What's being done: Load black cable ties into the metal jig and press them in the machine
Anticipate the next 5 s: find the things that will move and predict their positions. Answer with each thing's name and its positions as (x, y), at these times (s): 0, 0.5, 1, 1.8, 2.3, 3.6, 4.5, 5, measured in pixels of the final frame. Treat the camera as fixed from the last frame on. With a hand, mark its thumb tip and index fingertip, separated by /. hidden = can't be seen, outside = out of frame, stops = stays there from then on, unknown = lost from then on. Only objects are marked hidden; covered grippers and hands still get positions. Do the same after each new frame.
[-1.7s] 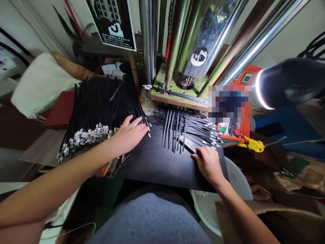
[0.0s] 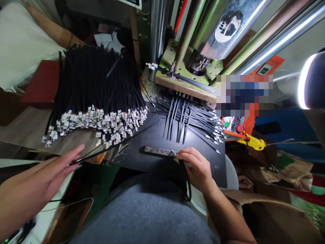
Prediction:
bunch of black cable ties: hidden (191, 178) (179, 181) (176, 174) (172, 174) (171, 168) (165, 160) (165, 160)
right hand: (183, 160)/(176, 160) (181, 162)/(180, 160) (175, 167)/(168, 165) (178, 157)/(172, 159) (182, 160)/(176, 161) (206, 159)/(201, 159) unknown

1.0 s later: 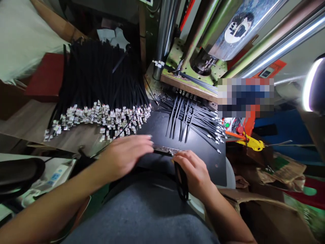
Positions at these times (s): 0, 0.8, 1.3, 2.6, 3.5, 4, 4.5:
slotted metal jig bar: (166, 150) (172, 148) (170, 148) (175, 150) (172, 147) stops
bunch of black cable ties: (182, 178) (178, 171) (175, 171) (174, 165) (167, 157) stops
left hand: (148, 153)/(157, 153) (169, 152)/(176, 151) (152, 154)/(160, 145) (160, 147)/(164, 149) unknown
right hand: (179, 163)/(173, 162) (181, 155)/(176, 156) (185, 157)/(179, 158) (209, 156)/(205, 156) unknown

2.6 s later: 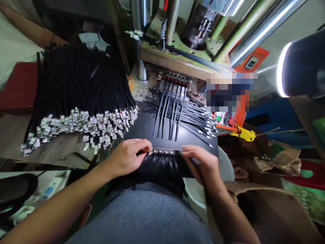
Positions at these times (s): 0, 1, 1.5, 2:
bunch of black cable ties: (165, 166) (158, 159) stops

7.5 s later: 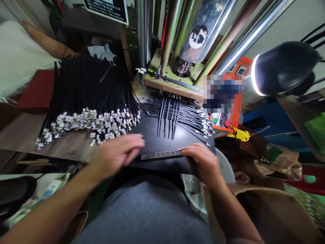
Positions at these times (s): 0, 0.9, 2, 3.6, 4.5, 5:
bunch of black cable ties: hidden (179, 172) (167, 172) (165, 165) stops
right hand: (198, 154)/(191, 154) (178, 158)/(171, 157) (180, 158)/(174, 159) (176, 81)/(176, 81) unknown

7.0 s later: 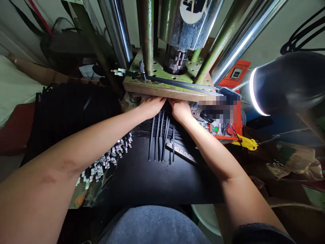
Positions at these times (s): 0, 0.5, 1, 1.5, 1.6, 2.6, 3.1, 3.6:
slotted metal jig bar: (182, 153) (182, 153) (182, 153) (182, 153) (182, 153) (182, 153) (182, 153) (161, 182)
bunch of black cable ties: hidden hidden hidden hidden hidden (78, 188) (153, 202) (261, 223)
left hand: (161, 104)/(165, 98) (134, 182)/(150, 180) (117, 200)/(123, 197) (116, 217)/(121, 211) (112, 222)/(121, 213) (40, 215)/(59, 200) unknown
right hand: (172, 106)/(168, 99) (193, 189)/(183, 192) unknown

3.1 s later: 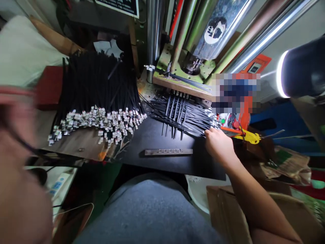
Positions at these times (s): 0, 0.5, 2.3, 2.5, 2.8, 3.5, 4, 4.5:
bunch of black cable ties: (173, 154) (260, 176) (177, 168) (180, 169) (173, 176) (175, 171) (175, 167) (172, 163)
right hand: (210, 138)/(207, 141) (223, 157)/(211, 153) (183, 154)/(178, 157) (185, 151)/(179, 152) (183, 139)/(181, 131) (188, 155)/(186, 157) (191, 133)/(187, 131) (186, 82)/(183, 83)

